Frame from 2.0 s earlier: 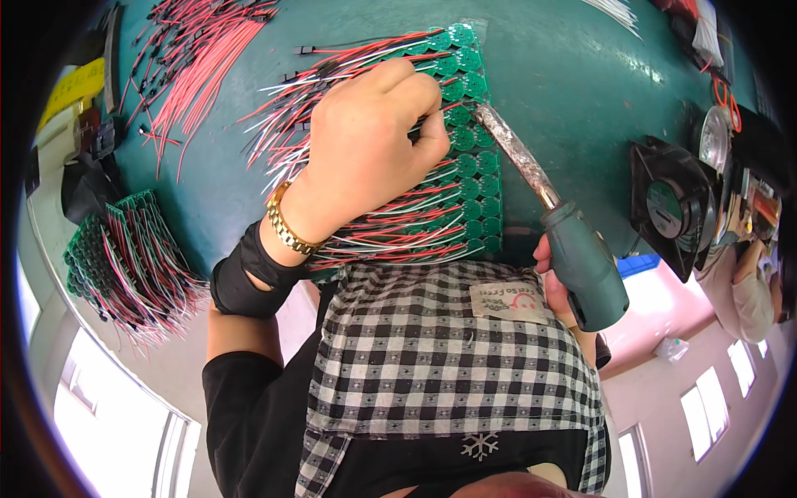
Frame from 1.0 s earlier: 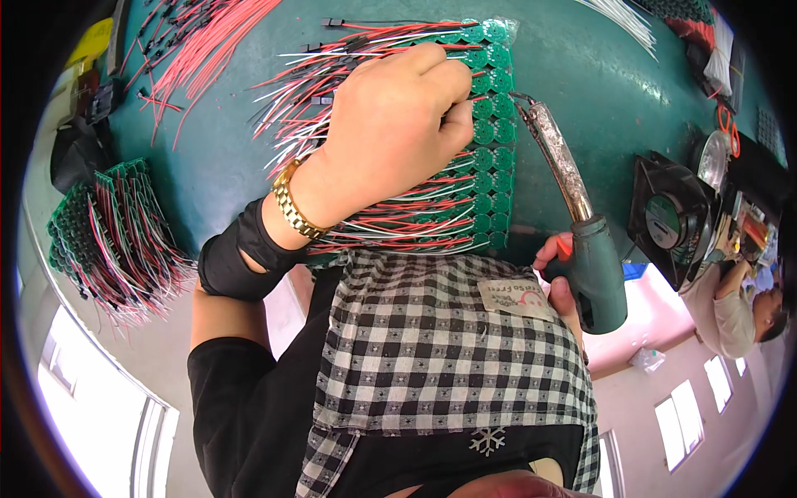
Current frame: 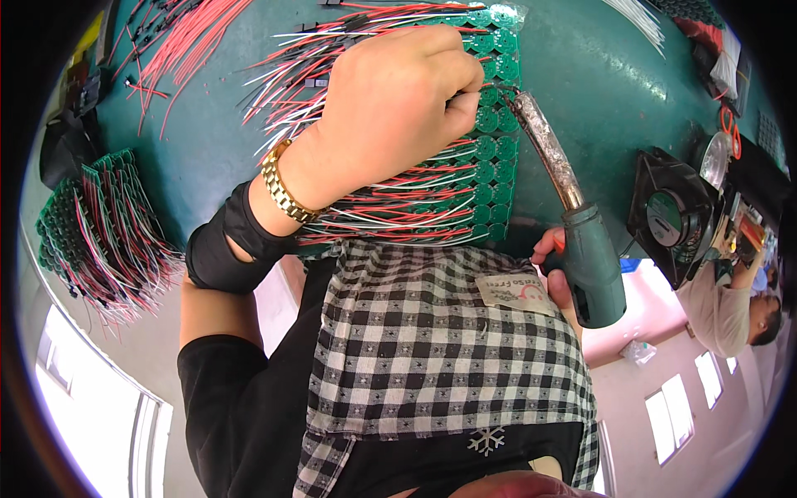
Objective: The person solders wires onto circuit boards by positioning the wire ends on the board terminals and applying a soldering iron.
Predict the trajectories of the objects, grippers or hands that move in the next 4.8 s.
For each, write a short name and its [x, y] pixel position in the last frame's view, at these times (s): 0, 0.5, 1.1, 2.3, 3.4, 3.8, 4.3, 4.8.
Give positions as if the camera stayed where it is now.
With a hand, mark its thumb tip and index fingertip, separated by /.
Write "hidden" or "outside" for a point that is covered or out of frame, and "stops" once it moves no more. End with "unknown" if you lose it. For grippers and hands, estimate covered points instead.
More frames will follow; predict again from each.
dark green soldering gun: [582, 222] [586, 223] [595, 218] [578, 218] [567, 210] [562, 206] [574, 212] [563, 205]
left hand: [455, 83]/[463, 82] [457, 85]/[461, 83] [457, 85]/[464, 82] [457, 105]/[475, 92] [456, 102]/[475, 90] [455, 102]/[474, 90] [456, 103]/[476, 91] [452, 106]/[481, 90]
right hand: [548, 257]/[549, 240] [550, 268]/[553, 239] [567, 270]/[557, 233] [551, 265]/[543, 239] [534, 265]/[533, 245] [530, 263]/[529, 248] [541, 278]/[545, 218] [536, 275]/[538, 215]

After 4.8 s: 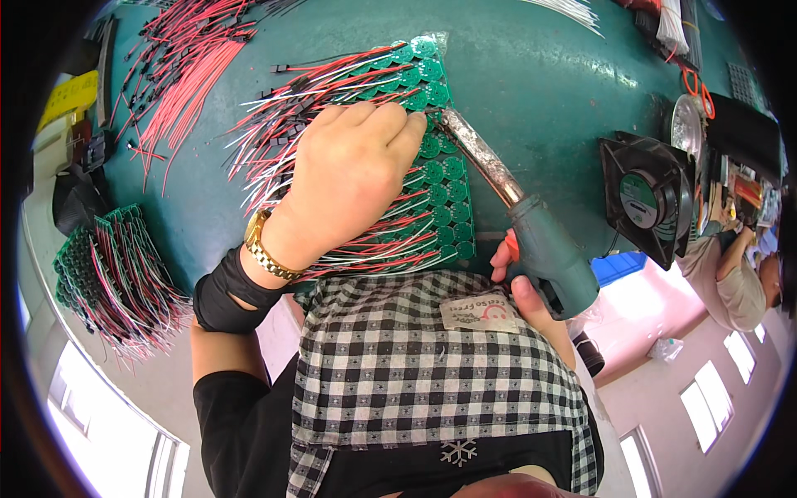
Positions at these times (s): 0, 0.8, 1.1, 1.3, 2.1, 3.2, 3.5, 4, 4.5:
dark green soldering gun: [528, 213] [577, 228] [595, 207] [595, 202] [589, 197] [595, 197] [589, 201] [577, 225] [526, 230]
red and black connector wire: hidden hidden hidden hidden hidden [325, 15] [344, 17] [412, 141] [420, 128]
left hand: [400, 141]/[421, 121] [400, 141]/[420, 121] [407, 137]/[421, 122] [401, 134]/[412, 123] outside outside [363, 3]/outside [427, 142]/[421, 133] [414, 129]/[409, 129]
right hand: [509, 285]/[509, 228] [553, 289]/[544, 233] [577, 256]/[561, 211] [576, 245]/[561, 202] [561, 241]/[552, 198] [559, 237]/[560, 194] [557, 245]/[555, 203] [543, 271]/[544, 223] [497, 285]/[496, 256]

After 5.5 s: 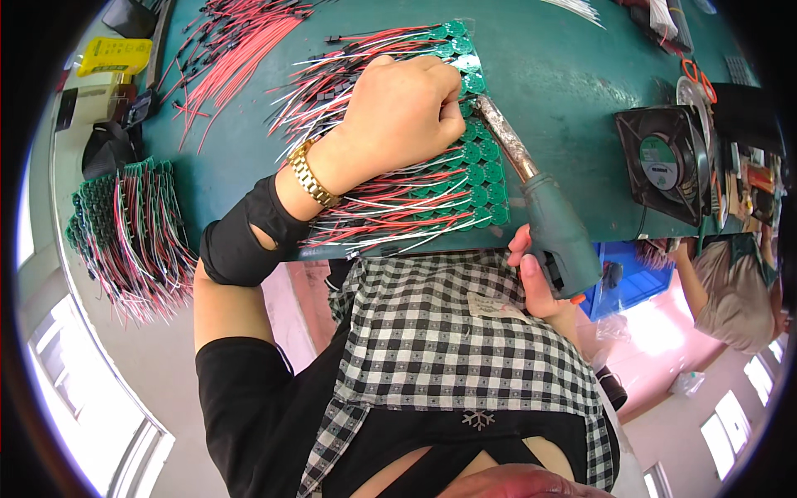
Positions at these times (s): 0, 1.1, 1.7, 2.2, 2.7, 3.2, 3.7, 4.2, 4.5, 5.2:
dark green soldering gun: [542, 197] [561, 199] [555, 194] [565, 200] [574, 200] [568, 192] [582, 204] [575, 203] [577, 201] [553, 231]
red and black connector wire: hidden hidden hidden hidden hidden hidden [379, 6] [407, 7] [476, 118] [450, 127]
left hand: [445, 103]/[444, 98] [451, 109]/[456, 105] [446, 104]/[447, 98] [445, 102]/[447, 95] [447, 109]/[448, 103] outside [371, 10]/outside [417, 2]/outside [471, 115]/[473, 107] [443, 124]/[442, 123]
right hand: [517, 260]/[519, 235] [533, 263]/[532, 233] [531, 260]/[527, 237] [532, 262]/[535, 226] [548, 264]/[550, 214] [545, 251]/[547, 208] [546, 259]/[549, 211] [542, 258]/[546, 210] [539, 258]/[547, 213] [521, 283]/[523, 246]

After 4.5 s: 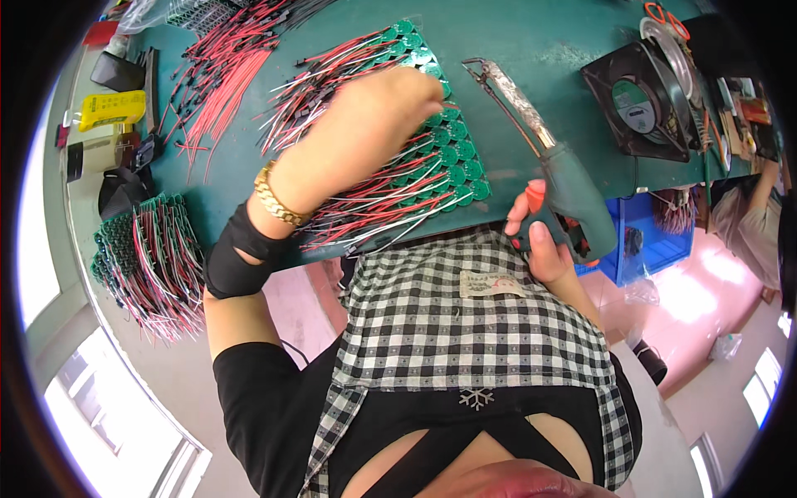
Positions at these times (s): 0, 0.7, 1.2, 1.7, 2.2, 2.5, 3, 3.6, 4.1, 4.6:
dark green soldering gun: [558, 164] [541, 200] [531, 205] [530, 202] [573, 201] [592, 187] [538, 203] [541, 196] [548, 196] [557, 196]
red and black connector wire: [436, 105] [419, 119] [417, 121] [417, 121] [418, 120] [420, 119] [431, 115] [434, 114] stops
left hand: [431, 103]/[431, 95] [412, 118]/[410, 117] [413, 119]/[410, 116] [414, 119]/[408, 115] [414, 118]/[410, 114] [413, 119]/[410, 114] [423, 117]/[423, 111] stops
right hand: [530, 229]/[531, 182] [518, 257]/[514, 219] [509, 257]/[505, 238] [511, 254]/[508, 229] [534, 263]/[539, 208] [560, 249]/[561, 201] [512, 255]/[508, 225] [517, 250]/[518, 220] [522, 256]/[524, 222] [533, 254]/[534, 211]

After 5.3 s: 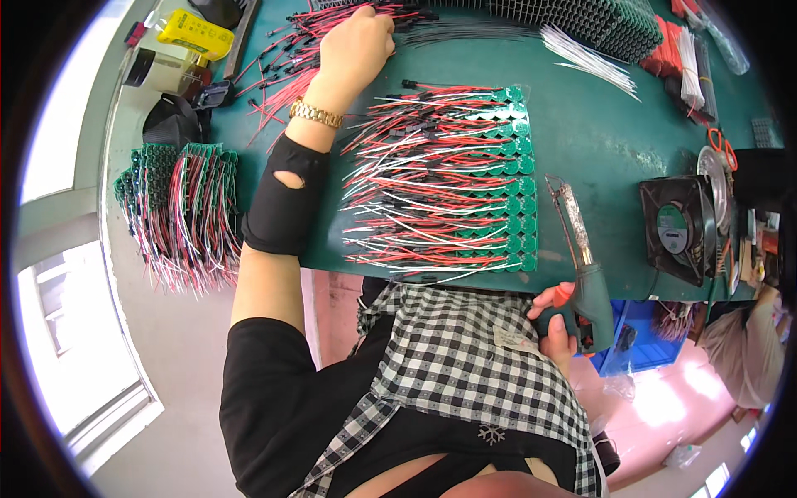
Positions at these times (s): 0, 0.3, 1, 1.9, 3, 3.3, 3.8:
dark green soldering gun: [587, 274] [587, 271] [574, 267] [568, 275] [578, 293] [567, 292] [581, 295]
bunch of red and black connector wires: [349, 22] [355, 18] outside hidden hidden hidden hidden
red and black connector wire: hidden hidden hidden [505, 70] [499, 195] stops
left hand: [381, 37]/[386, 23] [377, 25]/[383, 9] outside [514, 71]/[514, 66] [493, 191]/[495, 189] stops
right hand: [555, 319]/[564, 283] [553, 313]/[565, 277] [540, 306]/[552, 272] [533, 313]/[545, 275] [549, 331]/[551, 298] [539, 327]/[539, 307] [546, 331]/[551, 303]

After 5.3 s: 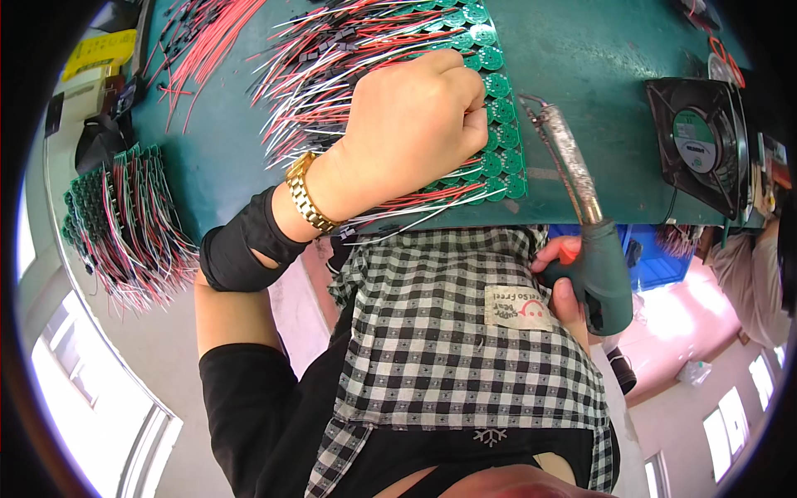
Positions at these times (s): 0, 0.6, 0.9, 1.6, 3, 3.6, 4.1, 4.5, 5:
dark green soldering gun: [598, 234] [601, 224] [597, 229] [585, 236] [601, 256] [589, 252] [582, 251] [608, 257] [602, 247]
red and black connector wire: outside outside outside [472, 142] [489, 141] [490, 137] [490, 136] [487, 132] hidden
left hand: [469, 105]/[463, 102] [466, 52]/[456, 42] outside [460, 143]/[458, 139] [470, 137]/[469, 135] [475, 137]/[467, 135] [471, 136]/[465, 135] [468, 133]/[461, 134] outside
right hand: [554, 283]/[557, 246] [565, 283]/[575, 236] [561, 285]/[571, 239] [551, 282]/[552, 253] [562, 299]/[566, 266] [557, 296]/[557, 267] [564, 293]/[561, 262] [570, 299]/[571, 263] [570, 296]/[571, 260]

